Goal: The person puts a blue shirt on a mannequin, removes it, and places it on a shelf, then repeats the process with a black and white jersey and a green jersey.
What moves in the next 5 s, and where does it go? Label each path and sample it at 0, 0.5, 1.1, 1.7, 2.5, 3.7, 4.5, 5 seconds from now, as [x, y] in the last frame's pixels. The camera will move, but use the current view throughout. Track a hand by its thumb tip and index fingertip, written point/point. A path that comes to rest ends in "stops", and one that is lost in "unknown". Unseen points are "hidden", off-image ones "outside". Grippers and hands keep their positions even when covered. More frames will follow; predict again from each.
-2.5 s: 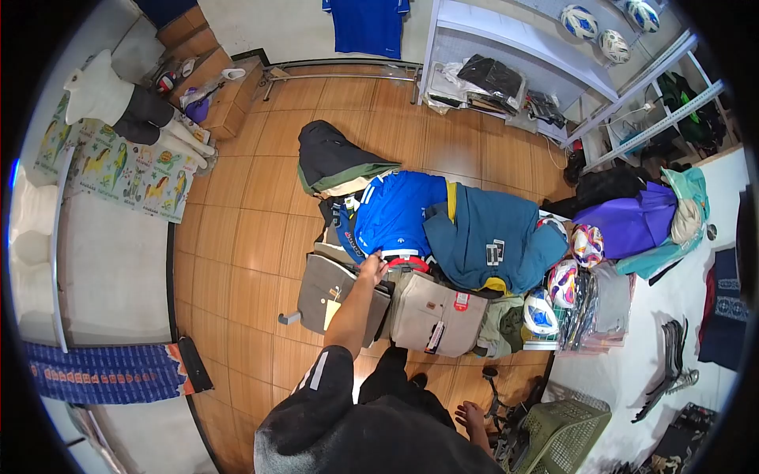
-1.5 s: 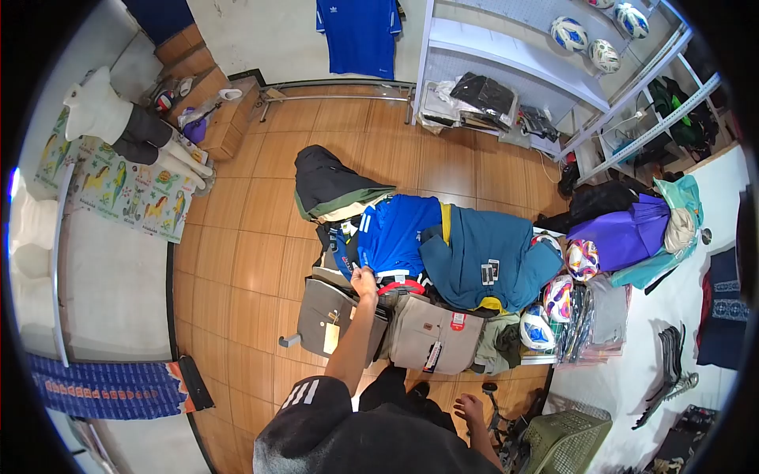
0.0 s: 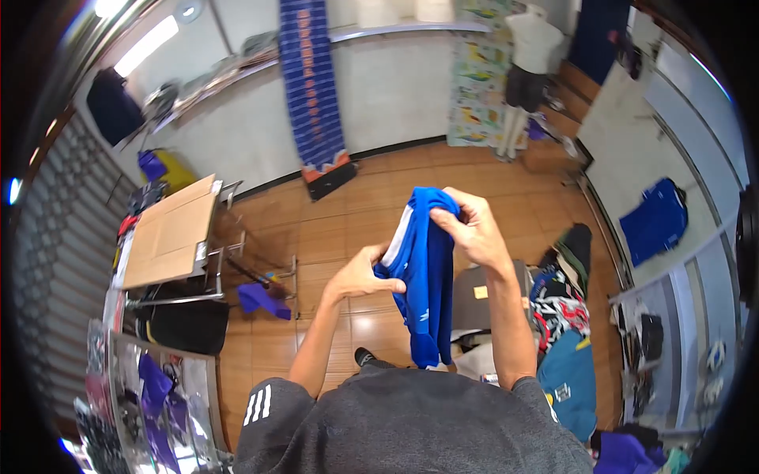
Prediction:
blue Adidas t-shirt: [425, 273] [255, 223] [202, 210] [163, 204] [178, 236] [179, 232] [165, 209] [165, 221]
left hand: [406, 289]/[408, 253] [207, 244]/[209, 245] [161, 238]/[157, 244] [114, 235]/[116, 243] [156, 246]/[146, 257] [202, 282]/[205, 287] [155, 279]/[161, 270] [175, 231]/[165, 238]
right hand: [430, 212]/[425, 212] [292, 163]/[299, 161] [251, 143]/[248, 143] [164, 139]/[164, 139] [165, 216]/[163, 207] [222, 196]/[222, 193] [191, 163]/[188, 172] [184, 211]/[179, 201]

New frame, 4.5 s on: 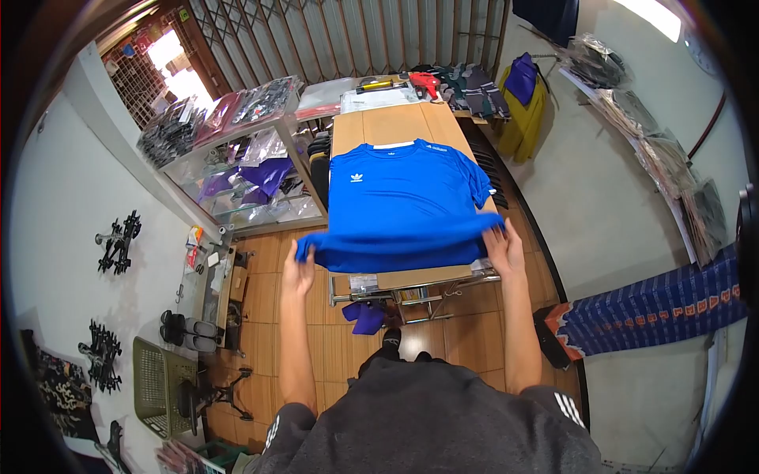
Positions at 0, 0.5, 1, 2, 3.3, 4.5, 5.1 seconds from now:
blue Adidas t-shirt: [406, 207] [399, 200] [403, 195] [406, 198] outside hidden hidden
left hand: [287, 242]/[307, 242] [384, 232]/[374, 210] [385, 203]/[384, 198] [384, 202]/[381, 195] [532, 386]/[541, 378] unknown
right hand: [510, 220]/[495, 217] [421, 237]/[441, 216] [410, 228]/[427, 212] [423, 256]/[426, 252] unknown

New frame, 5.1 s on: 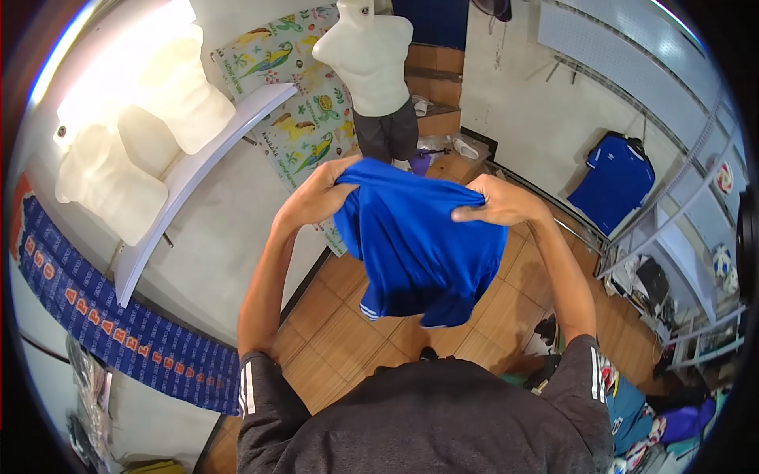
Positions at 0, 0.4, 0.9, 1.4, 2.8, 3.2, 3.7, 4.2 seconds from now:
blue Adidas t-shirt: [421, 241] [424, 131] [400, 59] [380, 24] [374, 26] [369, 38] [365, 18] outside
left hand: [370, 184]/[376, 174] [386, 122]/[387, 117] [370, 57]/[374, 56] [353, 17]/[351, 14] [333, 2]/[334, 8] [328, 25]/[322, 29] [342, 51]/[324, 49] [316, 6]/[328, 6]
right hand: [459, 222]/[451, 209] [451, 114]/[444, 104] [424, 51]/[419, 49] [403, 3]/[400, 3] [369, 1]/[369, 6] [372, 15]/[375, 15] outside [338, 12]/[333, 8]

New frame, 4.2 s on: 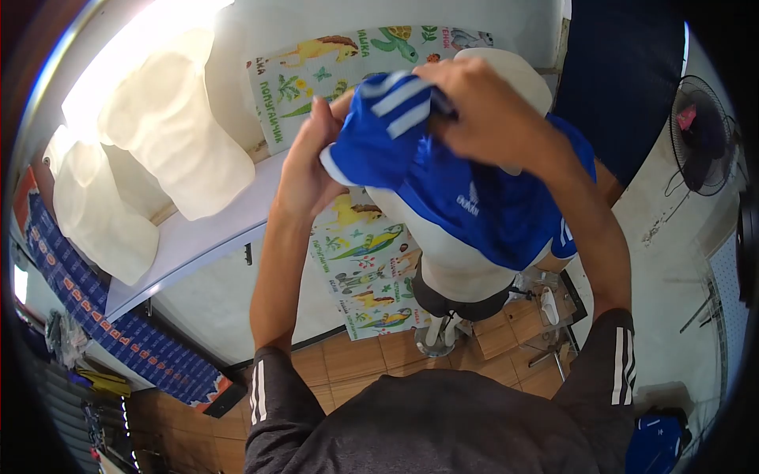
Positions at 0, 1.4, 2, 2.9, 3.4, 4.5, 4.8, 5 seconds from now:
blue Adidas t-shirt: [468, 190] [456, 200] [490, 220] [604, 217] [551, 191] [555, 192] [461, 208] [463, 210]
left hand: [310, 96]/[385, 90] [340, 189]/[361, 184] [379, 230]/[388, 242] [579, 110]/[589, 77] [544, 67]/[515, 64] [552, 69]/[526, 59] [567, 109]/[546, 63] [510, 43]/[487, 31]
right hand: [420, 121]/[412, 90] [480, 87]/[452, 56] [516, 147]/[537, 69] [644, 114]/[625, 109] [554, 116]/[549, 124] [579, 221]/[575, 208] [535, 265]/[537, 253] [523, 267]/[519, 267]

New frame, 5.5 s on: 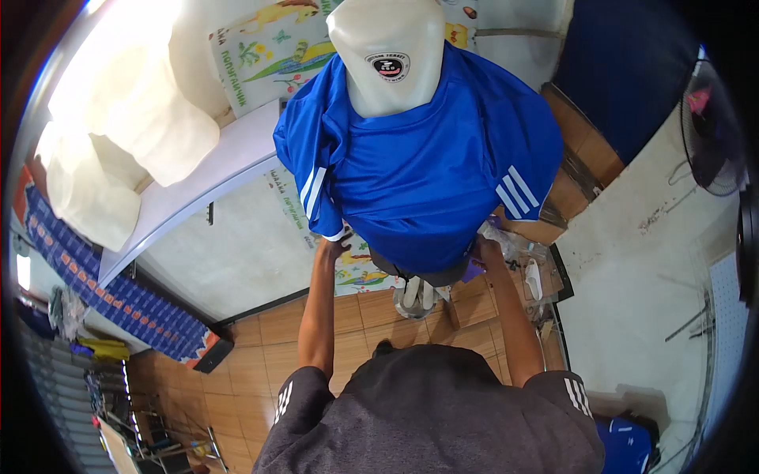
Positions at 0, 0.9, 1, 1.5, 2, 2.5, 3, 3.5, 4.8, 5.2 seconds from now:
blue Adidas t-shirt: [415, 172] [418, 183] [418, 185] [401, 186] [407, 187] [412, 183] [417, 177] [425, 174] [423, 178] [416, 166]
left hand: [319, 204]/[327, 203] [351, 208]/[356, 200] [351, 204]/[354, 196] [227, 162]/[259, 135] [272, 142]/[274, 145] [278, 150]/[285, 143] [286, 165]/[293, 154] [318, 231]/[318, 223] [396, 274]/[401, 275] [371, 327]/[373, 328]
right hand: [478, 236]/[473, 245] [482, 236]/[486, 222] [484, 234]/[484, 225] [551, 183]/[560, 172] [582, 157]/[582, 154] [558, 160]/[556, 153] [558, 175]/[555, 153] [531, 243]/[534, 239] [456, 273]/[452, 275] [447, 325]/[444, 328]

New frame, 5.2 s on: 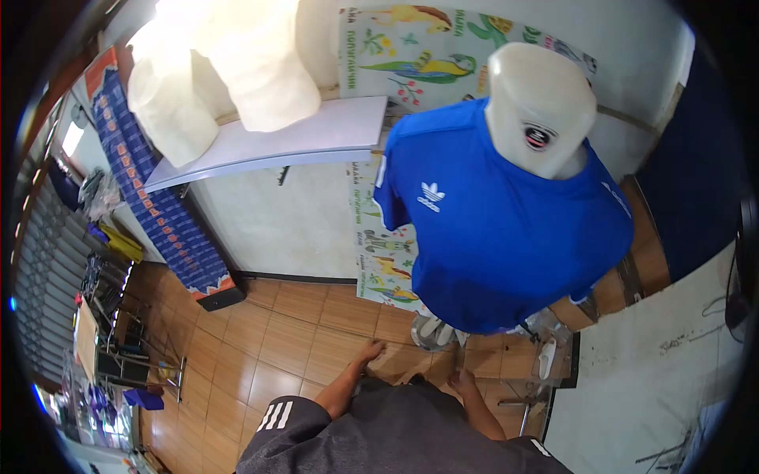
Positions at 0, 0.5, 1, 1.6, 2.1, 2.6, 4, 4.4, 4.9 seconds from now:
white male torso mannequin: [261, 59] [261, 59] [261, 59] [261, 59] [261, 59] [249, 58] [129, 359] [121, 396] [111, 418]
left hand: [386, 341]/[387, 343] [295, 402]/[300, 406] [275, 351]/[278, 352] [175, 153]/[187, 145] [176, 51]/[197, 54] [172, 51]/[188, 43] [106, 390]/[113, 394] [105, 416]/[116, 426] [102, 436]/[111, 444]
right hand: [454, 368]/[450, 370] [426, 396]/[426, 397] [348, 336]/[352, 336] [261, 110]/[270, 101] [269, 8]/[299, 4] [250, 12]/[281, 2] [116, 327]/[119, 317] [100, 360]/[101, 357] [91, 388]/[91, 384]

